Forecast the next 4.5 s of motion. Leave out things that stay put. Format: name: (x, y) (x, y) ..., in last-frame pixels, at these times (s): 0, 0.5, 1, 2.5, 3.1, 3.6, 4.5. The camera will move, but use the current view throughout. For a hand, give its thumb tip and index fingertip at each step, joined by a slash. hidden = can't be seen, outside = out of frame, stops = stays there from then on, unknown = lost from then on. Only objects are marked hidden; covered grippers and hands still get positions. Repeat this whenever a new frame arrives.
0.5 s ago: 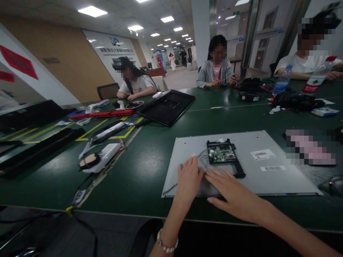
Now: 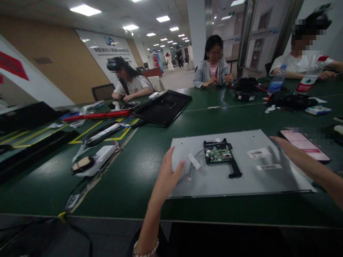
silver LCD panel: (226, 163) (225, 161) (205, 158) (165, 156) stops
circuit board in black bracket: (218, 153) (218, 153) (197, 151) (159, 150) (161, 148) (155, 143) (156, 143)
long white tape strip: (194, 161) (194, 160) (174, 158) (137, 153) (135, 148) stops
small white tape piece: (218, 140) (217, 140) (200, 139) (166, 138) (167, 138) (165, 135) (161, 131)
left hand: (181, 160)/(174, 147) (161, 151)/(166, 148) (156, 149)/(151, 144) (142, 176)/(130, 169) (167, 169)/(165, 152) (166, 153)/(161, 142) (159, 135)/(161, 132)
right hand: (278, 141)/(270, 139) (288, 138)/(274, 135) (253, 151)/(245, 143) (188, 170)/(189, 156) (189, 172)/(188, 158) unknown

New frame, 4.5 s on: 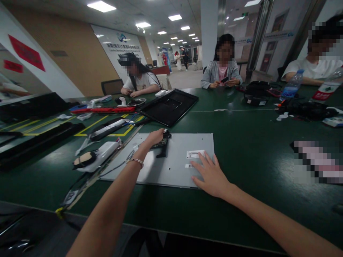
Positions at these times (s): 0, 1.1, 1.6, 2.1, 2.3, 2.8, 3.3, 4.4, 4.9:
silver LCD panel: (167, 158) (167, 158) (167, 158) (167, 158) (167, 158) (167, 158) (167, 158) (176, 161) (178, 161)
long white tape strip: (136, 148) (138, 146) (158, 127) (157, 130) stops
left hand: (163, 135)/(165, 132) (137, 144)/(137, 145) (154, 129)/(155, 130) (169, 139)/(165, 134) (168, 144)/(165, 138) (166, 143)/(161, 135) (136, 143)/(129, 143) (136, 143)/(134, 144) unknown

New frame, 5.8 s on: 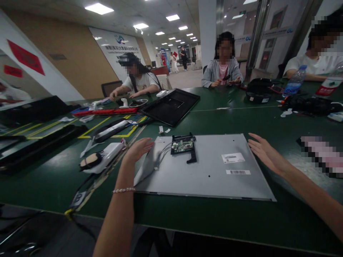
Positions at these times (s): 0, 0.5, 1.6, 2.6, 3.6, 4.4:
silver LCD panel: (202, 164) (209, 164) (236, 165) (238, 165) stops
circuit board in black bracket: (183, 146) (189, 145) (210, 145) (211, 145) (216, 146) (230, 156)
left hand: (150, 139)/(152, 139) (156, 138)/(158, 137) (182, 140)/(180, 137) (189, 144)/(185, 137) (209, 157)/(210, 133) (225, 170)/(224, 141)
right hand: (257, 136)/(250, 134) (273, 134)/(262, 130) unknown

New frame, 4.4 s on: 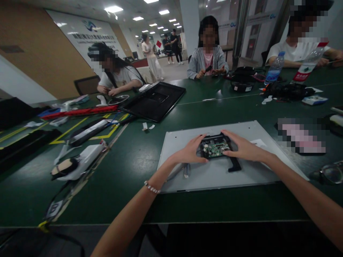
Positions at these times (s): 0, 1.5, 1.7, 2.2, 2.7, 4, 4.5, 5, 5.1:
long white tape strip: (145, 127) (145, 127) (145, 127) (145, 127) (145, 127) (145, 127) (145, 127) (144, 139) (143, 138)
small white tape piece: (152, 127) hidden hidden hidden (207, 128) (220, 131) (218, 135) stops
left hand: (208, 162)/(207, 134) (149, 129)/(151, 131) (151, 134)/(152, 136) (157, 139)/(159, 140) (203, 131)/(206, 133) (218, 135)/(217, 138) (192, 130)/(195, 127) (148, 139)/(148, 139) (148, 138)/(149, 141)
right hand: (225, 153)/(221, 130) (224, 157)/(218, 134) (225, 157)/(219, 135) (225, 157)/(219, 135) (225, 157)/(222, 129) (224, 155)/(222, 128) (226, 154)/(223, 129) (229, 144)/(224, 128) (229, 144)/(224, 128)

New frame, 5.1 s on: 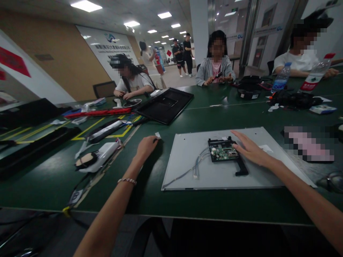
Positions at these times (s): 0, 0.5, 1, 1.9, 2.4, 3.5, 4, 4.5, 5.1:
silver LCD panel: (228, 157) (228, 157) (228, 157) (228, 157) (228, 157) (228, 157) (225, 157) (221, 157) (208, 159)
circuit board in black bracket: (223, 151) (223, 151) (223, 151) (223, 151) (223, 151) (223, 151) (223, 151) (220, 150) (205, 151)
long white tape strip: (158, 136) (176, 143) (199, 153) (196, 156) (197, 157) (200, 162) (197, 160) (195, 159) (180, 159)
small white tape piece: (225, 138) (225, 138) (225, 138) (225, 138) (225, 138) (225, 138) (223, 138) (222, 137) (209, 139)
left hand: (160, 137)/(161, 140) (188, 148)/(189, 149) (196, 154)/(197, 153) (196, 169)/(203, 161) (200, 166)/(200, 157) (201, 163)/(203, 153) (169, 162)/(167, 155) (173, 159)/(170, 152) (163, 163)/(158, 156)
right hand: (235, 146)/(231, 131) (204, 152)/(197, 140) (204, 152)/(201, 154) (206, 169)/(202, 169) (203, 201)/(203, 172) (272, 144)/(267, 136) (272, 149)/(270, 140) (282, 145)/(275, 139) (251, 174)/(242, 157)

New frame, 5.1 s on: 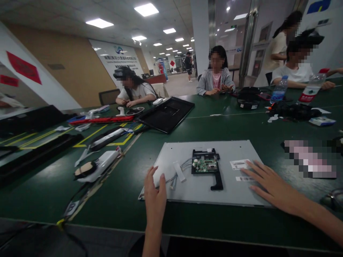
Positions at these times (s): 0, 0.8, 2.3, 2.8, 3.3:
silver LCD panel: (208, 171) (178, 165) (167, 167) stops
circuit board in black bracket: (205, 163) (175, 159) (160, 153) (157, 153) (157, 153)
long white tape strip: (180, 171) (153, 163) (138, 161) hidden hidden
small white tape piece: (210, 150) (182, 147) (165, 143) hidden hidden
left hand: (162, 175)/(158, 167) (164, 176)/(161, 168) (168, 164)/(160, 152) (155, 159)/(149, 149) (135, 147)/(137, 144)
right hand: (252, 188)/(243, 170) (208, 181)/(203, 166) (190, 187)/(189, 169) unknown

